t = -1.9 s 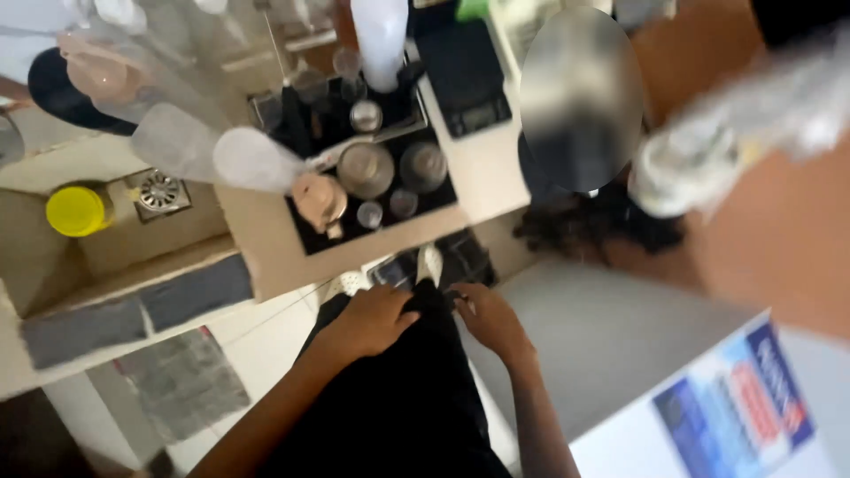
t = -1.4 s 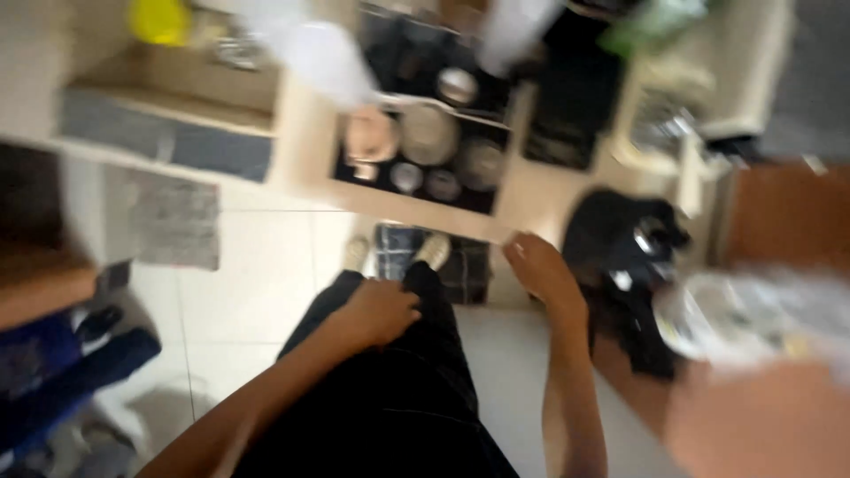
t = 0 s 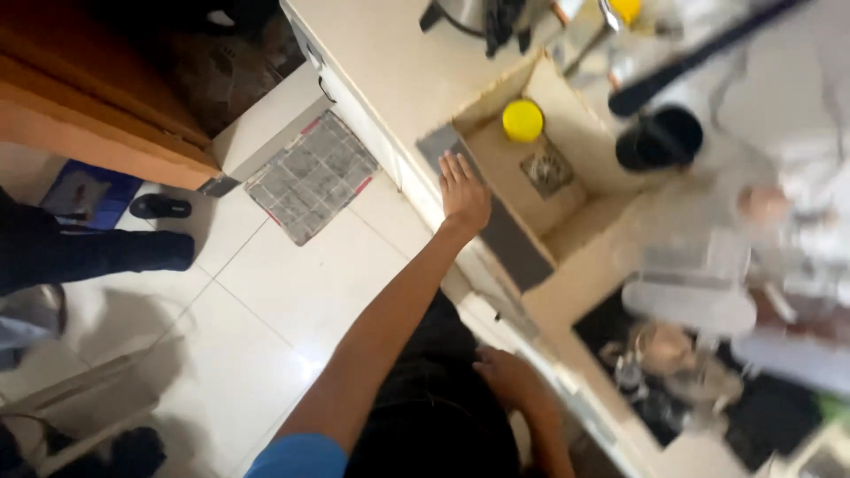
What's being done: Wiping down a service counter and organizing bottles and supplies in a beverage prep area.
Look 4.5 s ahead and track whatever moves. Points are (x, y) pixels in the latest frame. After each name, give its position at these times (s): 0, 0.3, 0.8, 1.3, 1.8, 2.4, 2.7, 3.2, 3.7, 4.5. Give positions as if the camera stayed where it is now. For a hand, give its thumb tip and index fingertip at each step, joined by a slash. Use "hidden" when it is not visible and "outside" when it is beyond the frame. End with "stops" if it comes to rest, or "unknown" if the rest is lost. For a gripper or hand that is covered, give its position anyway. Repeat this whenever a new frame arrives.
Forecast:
grey folded cleaning cloth: (452, 165) (434, 139) (497, 74) (365, 7) (427, 74) (371, 39) (342, 20) (450, 176) (449, 168) (456, 173)
left hand: (487, 195)/(459, 163) (460, 145)/(434, 117) (490, 68)/(492, 56) (384, 15)/outside (432, 68)/(430, 37) (402, 104)/(394, 71) (370, 35)/(338, 0) (473, 183)/(448, 151) (451, 169)/(439, 131) (447, 198)/(472, 178)
right hand: (479, 366)/(481, 353) (495, 289)/(493, 285) (505, 250)/(504, 246) (406, 154)/(405, 152) (410, 159)/(410, 158) (447, 191)/(446, 191) (451, 162)/(450, 163) (470, 212)/(468, 211) (456, 209)/(467, 194) (496, 218)/(515, 205)

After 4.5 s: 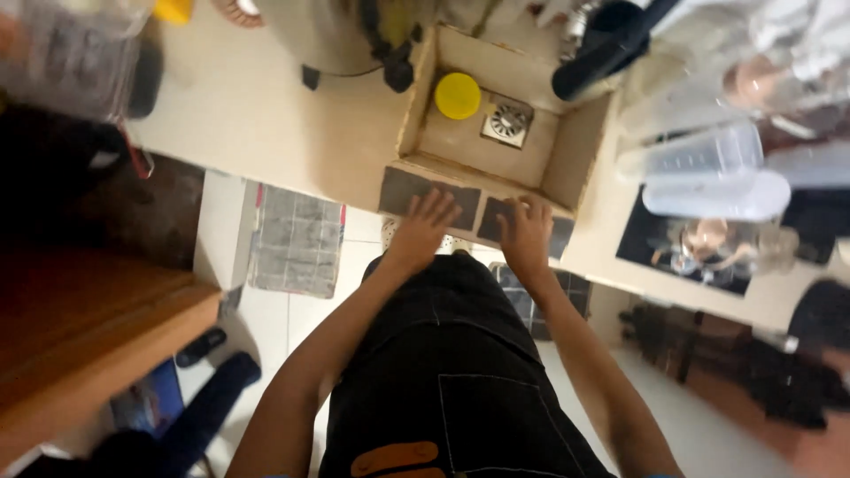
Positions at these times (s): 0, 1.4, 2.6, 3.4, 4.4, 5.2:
left hand: (439, 232)/(449, 201) (414, 222)/(399, 208) (295, 441)/(277, 436) outside outside outside
right hand: (494, 224)/(502, 202) (533, 239)/(523, 234) outside/(292, 476) outside outside outside

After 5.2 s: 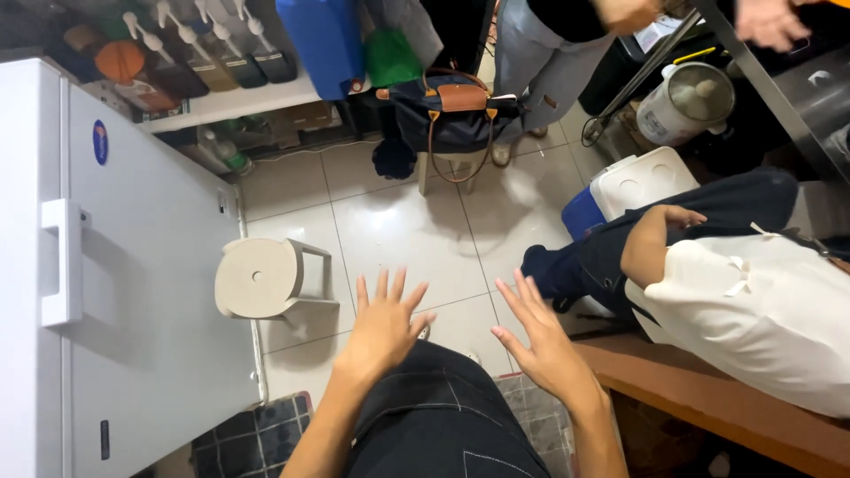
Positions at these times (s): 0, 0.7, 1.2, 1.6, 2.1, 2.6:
left hand: (434, 318)/(424, 283) (445, 332)/(433, 302) (377, 308)/(366, 283) (388, 270)/(382, 248) (448, 180)/(449, 161) (472, 177)/(481, 162)
right hand: (493, 331)/(500, 280) (482, 331)/(479, 303) (413, 294)/(412, 273) (495, 244)/(492, 246) (631, 240)/(620, 233) (638, 231)/(628, 219)

